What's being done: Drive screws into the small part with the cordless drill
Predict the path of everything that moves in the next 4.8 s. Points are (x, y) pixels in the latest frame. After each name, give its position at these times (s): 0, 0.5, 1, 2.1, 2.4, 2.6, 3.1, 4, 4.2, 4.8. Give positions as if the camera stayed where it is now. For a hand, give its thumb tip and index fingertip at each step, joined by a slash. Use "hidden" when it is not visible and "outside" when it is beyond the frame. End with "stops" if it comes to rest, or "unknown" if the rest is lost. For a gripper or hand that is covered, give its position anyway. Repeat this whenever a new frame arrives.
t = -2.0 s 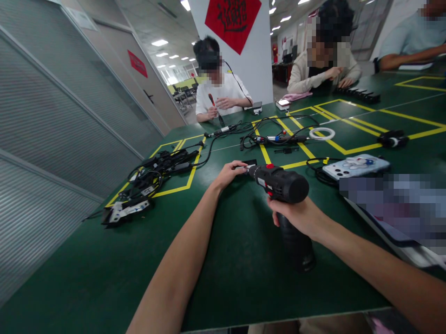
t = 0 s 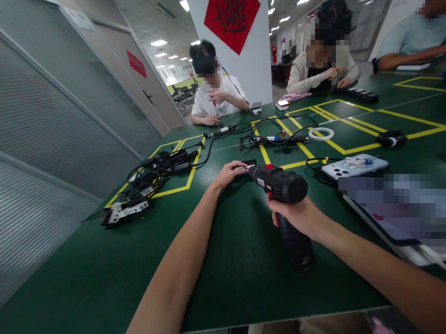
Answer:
black cordless drill: (287, 202) (287, 202) (287, 203) (287, 203) (297, 201) (294, 200) (293, 200) (286, 203) stops
right hand: (267, 207)/(267, 207) (267, 206)/(267, 206) (267, 206)/(269, 205) (267, 206)/(267, 206) (276, 203)/(274, 204) (275, 204)/(273, 205) (274, 203)/(272, 204) (269, 208)/(269, 209) stops

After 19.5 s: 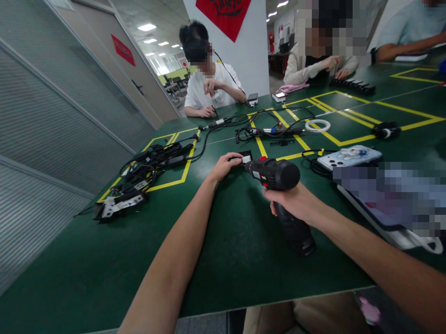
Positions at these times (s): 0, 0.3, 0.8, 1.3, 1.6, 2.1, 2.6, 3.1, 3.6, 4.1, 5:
black cordless drill: (282, 190) (282, 190) (281, 191) (281, 190) (281, 190) (281, 190) (281, 191) (282, 190) (282, 191) (281, 190) (251, 220)
right hand: (265, 196)/(265, 199) (266, 197)/(265, 200) (265, 197)/(266, 201) (265, 197)/(265, 199) (265, 197)/(265, 201) (264, 197)/(264, 199) (264, 196)/(265, 200) (264, 197)/(265, 202) (265, 197)/(264, 201) (265, 197)/(265, 199) (256, 240)/(253, 193)

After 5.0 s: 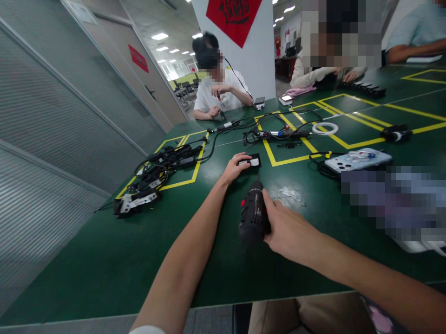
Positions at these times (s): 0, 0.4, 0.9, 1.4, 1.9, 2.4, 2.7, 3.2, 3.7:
black cordless drill: (259, 218) (263, 218) (263, 217) (272, 226) stops
small black plastic housing: (251, 161) (251, 162) (250, 161) (248, 163) (247, 168) (246, 162) (245, 164) (163, 212) (120, 247)
small silver metal part: (254, 162) (254, 162) (254, 162) (251, 163) (248, 163) (248, 160) (248, 163) (246, 160) (239, 166)
left hand: (248, 164)/(251, 158) (252, 171)/(253, 158) (249, 166)/(248, 154) (250, 168)/(252, 155) (251, 171)/(251, 156) (249, 164)/(250, 158) (249, 170)/(247, 157) (160, 218)/(150, 211) (136, 231)/(114, 213)
right hand: (264, 237)/(261, 192) (264, 232)/(262, 190) (251, 231)/(259, 188) (249, 162)/(243, 150) (254, 159)/(248, 161) (255, 164)/(251, 155) (257, 163)/(253, 160) (253, 165)/(253, 161) (245, 171)/(245, 167)

